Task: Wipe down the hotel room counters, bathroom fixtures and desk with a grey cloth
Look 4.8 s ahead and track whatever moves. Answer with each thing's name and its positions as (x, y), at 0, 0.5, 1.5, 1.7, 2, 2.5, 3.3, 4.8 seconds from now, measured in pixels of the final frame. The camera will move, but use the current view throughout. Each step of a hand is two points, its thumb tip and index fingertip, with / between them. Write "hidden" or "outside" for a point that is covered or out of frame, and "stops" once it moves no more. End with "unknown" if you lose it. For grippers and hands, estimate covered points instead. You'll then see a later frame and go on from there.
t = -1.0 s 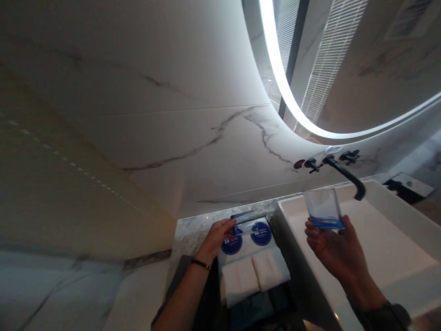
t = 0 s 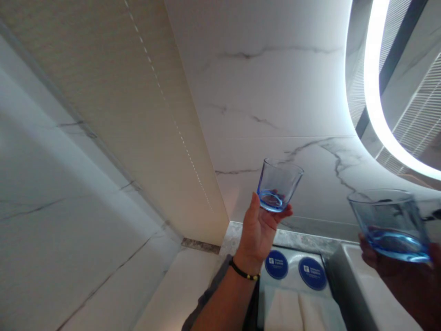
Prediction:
clear glass with blue base: (390, 226) (318, 263) (314, 263) (315, 265) (317, 270) stops
clear glass with blue base: (278, 186) (281, 256) (277, 252) stops
grey cloth: (215, 290) (215, 290) (235, 280) (234, 273) (248, 230) (283, 210) (286, 220) (289, 226)
left hand: (255, 190)/(276, 193) (283, 263)/(281, 249) (236, 302)/(241, 277) (224, 281)/(233, 272) (240, 235)/(242, 235) (306, 231)/(315, 235) (302, 245)/(301, 250) (294, 264)/(295, 268)
right hand: (417, 242)/(374, 231) (316, 267)/(323, 258) (320, 272)/(315, 255) (322, 280)/(316, 258) (323, 288)/(311, 259) (328, 254)/(324, 255) (324, 256)/(318, 258) (323, 256)/(318, 257)

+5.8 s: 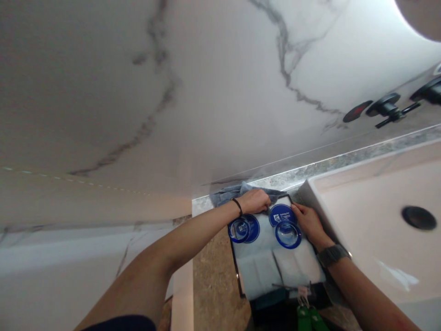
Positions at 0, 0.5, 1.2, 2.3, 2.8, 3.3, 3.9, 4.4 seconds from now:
grey cloth: (236, 193) (236, 193) (237, 192) (235, 194) (233, 194) (226, 200) (220, 218) (208, 281)
black amenity box with white top: (271, 248) (271, 248) (269, 248) (270, 248) (273, 247) (275, 245) (280, 242) (272, 254)
left hand: (264, 209)/(265, 210) (287, 195)/(287, 195) (284, 193)/(284, 193) (280, 198)/(278, 193) (245, 211)/(241, 209) (230, 215)/(229, 213) (225, 234)/(227, 235) (204, 305)/(211, 297)
right hand: (291, 205)/(287, 202) (290, 204)/(287, 200) (291, 203)/(286, 201) (292, 204)/(288, 201) (293, 206)/(291, 204) (293, 207)/(291, 206) (293, 208)/(291, 206) (256, 230)/(253, 207)

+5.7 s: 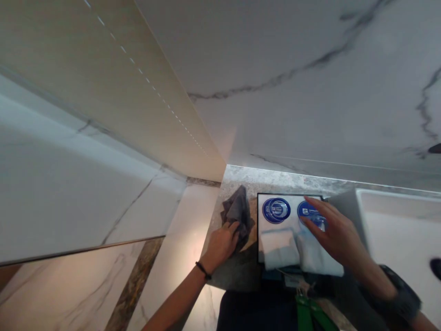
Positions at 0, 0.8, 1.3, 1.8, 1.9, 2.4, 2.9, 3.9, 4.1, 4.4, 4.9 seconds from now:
clear glass with blue base: (317, 226) (317, 221) (322, 214) stops
grey cloth: (236, 216) (233, 226) (238, 217) (234, 198) (248, 188) (254, 176) (261, 175) (265, 173) (265, 172) (269, 170) (274, 168)
black amenity box with white top: (295, 233) (295, 233) (295, 233) (295, 233) (295, 233) (291, 232) (290, 232) (291, 231) (290, 230) stops
left hand: (235, 232)/(239, 224) (282, 270)/(282, 233) (244, 226)/(244, 217) (241, 163)/(243, 164) (265, 160)/(268, 161) (291, 202)/(292, 205) (307, 201)/(306, 201) (304, 196)/(301, 198) (304, 195)/(302, 197) (315, 196)/(313, 199) (308, 194)/(309, 198)
right hand: (305, 218)/(304, 201) (322, 231)/(320, 209) (323, 222)/(327, 201) (324, 228)/(333, 204) (328, 231)/(338, 210) (327, 224)/(318, 222) (328, 225)/(318, 223) (329, 225)/(318, 224) (329, 225)/(320, 228) (328, 225)/(318, 223) (324, 223)/(316, 221)

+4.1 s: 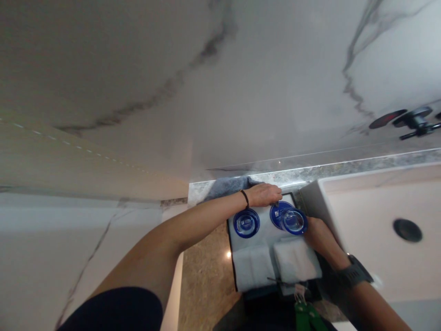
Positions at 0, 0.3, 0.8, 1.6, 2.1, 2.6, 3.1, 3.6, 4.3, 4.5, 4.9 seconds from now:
clear glass with blue base: (293, 220) (293, 220) (293, 220) (293, 220) (293, 220) (290, 219) (287, 212) (288, 217) (288, 212) stops
grey cloth: (229, 188) (233, 184) (237, 181) (241, 182) (200, 236) (197, 278) (194, 285) (191, 283) (196, 275) (192, 285) (219, 260)
folded white hand towel: (254, 267) (254, 267) (254, 267) (254, 267) (254, 267) (254, 267) (254, 267) (254, 267) (250, 283) outside (289, 302)
left hand: (275, 200)/(273, 203) (285, 198)/(284, 202) (279, 198)/(280, 201) (268, 198)/(272, 203) (202, 269)/(209, 267) (211, 314)/(219, 307) (212, 313)/(217, 310) (208, 281)/(209, 281) (203, 285)/(203, 286) (215, 292)/(215, 290) (259, 269)/(268, 252)
right hand: (306, 224)/(298, 229) (305, 224)/(296, 224) (301, 222)/(294, 221) (302, 221)/(295, 221) (298, 220)/(296, 221) (298, 231)/(289, 207) (289, 220)/(285, 198) (286, 234)/(288, 212) (256, 287)/(253, 275) outside/(268, 312) (309, 314)/(290, 292)

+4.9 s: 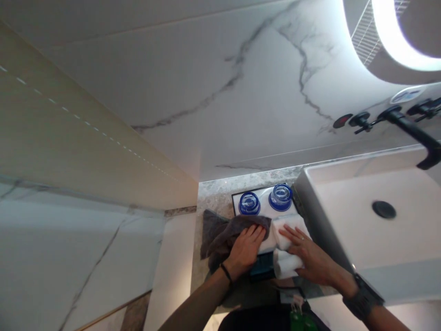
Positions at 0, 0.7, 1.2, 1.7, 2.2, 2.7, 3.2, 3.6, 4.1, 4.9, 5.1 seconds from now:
grey cloth: (227, 235) (232, 234) (228, 235) (225, 250) (218, 256) (214, 255) (227, 242) (225, 237) (230, 233) (231, 228) (225, 231)
folded white hand towel: (286, 264) (286, 263) (286, 261) (286, 261) (272, 254) (263, 259) (280, 255) (279, 255) stops
left hand: (261, 244)/(268, 230) (265, 236)/(269, 227) (251, 238)/(254, 229) (237, 215)/(239, 212) (214, 262)/(224, 259) (214, 255)/(227, 246) (257, 235)/(261, 221) (256, 228)/(260, 215) (265, 225)/(268, 213) (263, 218)/(266, 206) (250, 231)/(254, 217)
right hand: (303, 271)/(287, 259) (302, 269)/(287, 259) (301, 267)/(286, 259) (300, 266)/(287, 260) (282, 263)/(275, 252) (269, 266)/(265, 255) (286, 264)/(284, 257) (286, 262)/(282, 255) (286, 261)/(281, 254) stops

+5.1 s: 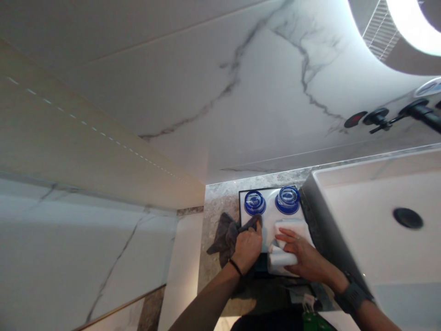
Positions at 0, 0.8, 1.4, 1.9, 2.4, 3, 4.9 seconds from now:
grey cloth: (229, 235) (218, 256) (209, 255) (215, 269) (219, 287) (257, 302) (217, 297)
folded white hand towel: (282, 260) (253, 240) stops
black amenity box with white top: (273, 222) (273, 222) (273, 222) (273, 222) (277, 220) (271, 219) (258, 213)
left hand: (254, 236)/(258, 221) (196, 251)/(201, 237) (194, 226)/(199, 215) (229, 279)/(233, 258) (224, 307)/(231, 284) (270, 318)/(271, 294) (223, 277)/(228, 248)
right hand: (289, 269)/(283, 260) (255, 239)/(257, 234) (261, 233)/(252, 222) (308, 261)/(314, 240) (297, 285)/(286, 274) (307, 261)/(302, 244) unknown

